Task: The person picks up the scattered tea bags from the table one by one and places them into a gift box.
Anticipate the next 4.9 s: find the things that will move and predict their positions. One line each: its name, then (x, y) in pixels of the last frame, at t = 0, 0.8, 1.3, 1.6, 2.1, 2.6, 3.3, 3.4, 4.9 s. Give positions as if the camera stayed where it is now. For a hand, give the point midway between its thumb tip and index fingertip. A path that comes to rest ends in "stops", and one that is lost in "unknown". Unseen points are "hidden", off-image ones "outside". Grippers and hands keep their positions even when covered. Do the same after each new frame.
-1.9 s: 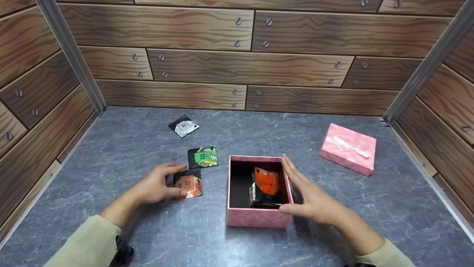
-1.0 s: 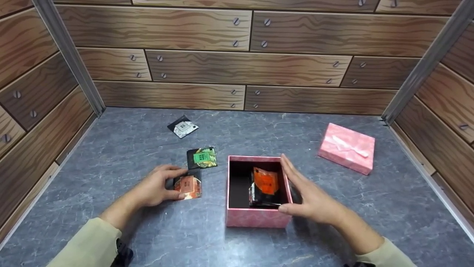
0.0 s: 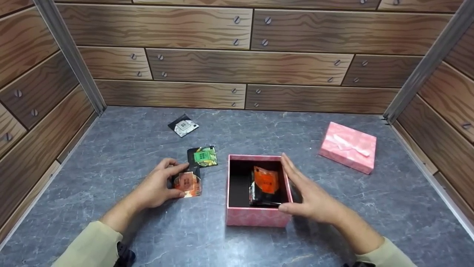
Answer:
black tea bag with red-brown label: (187, 182) (182, 160) (204, 153) (227, 155) (248, 165) (258, 177) (258, 182) (259, 182) (266, 186)
left hand: (195, 180) (194, 165) (215, 158) (238, 161) (257, 167) (269, 175) (270, 180) (270, 179) (269, 187)

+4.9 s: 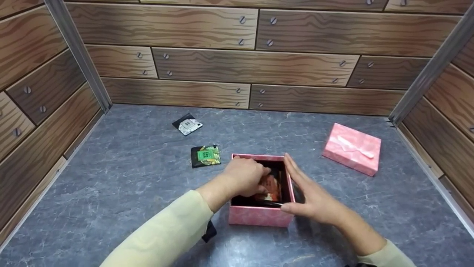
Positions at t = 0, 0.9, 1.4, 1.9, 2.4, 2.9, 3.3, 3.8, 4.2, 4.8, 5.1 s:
black tea bag with green label: (206, 156) (206, 156) (206, 156) (206, 156) (207, 155) (207, 156) (200, 161) (198, 160) (201, 153) (227, 149) (245, 153)
left hand: (272, 187) (275, 176) (235, 141) (211, 144) (212, 150) (212, 152) (206, 157) (205, 160) (210, 153) (236, 150) (250, 155)

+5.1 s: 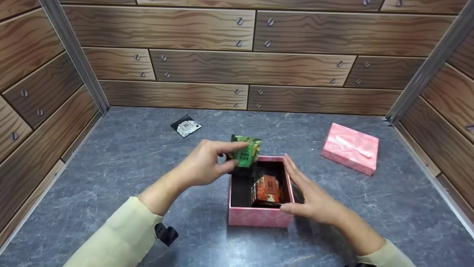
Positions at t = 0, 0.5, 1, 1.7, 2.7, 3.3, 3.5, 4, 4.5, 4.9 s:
black tea bag with green label: (244, 154) (267, 170) (268, 177) (269, 178) (271, 182) stops
left hand: (249, 156) (273, 172) (276, 180) (275, 183) (279, 184) (261, 155) (240, 134) (198, 123) (195, 130) (201, 138)

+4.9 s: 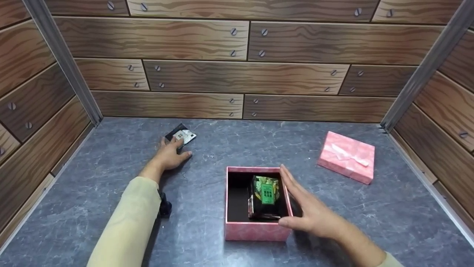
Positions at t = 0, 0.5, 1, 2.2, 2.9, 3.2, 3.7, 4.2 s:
black tea bag with white label: (181, 136) (186, 144) (189, 161) (189, 166) (187, 171) (194, 158) (233, 162) (260, 186)
left hand: (196, 148) (197, 160) (193, 175) (198, 167) (195, 167) (203, 156) (237, 159) (265, 181)

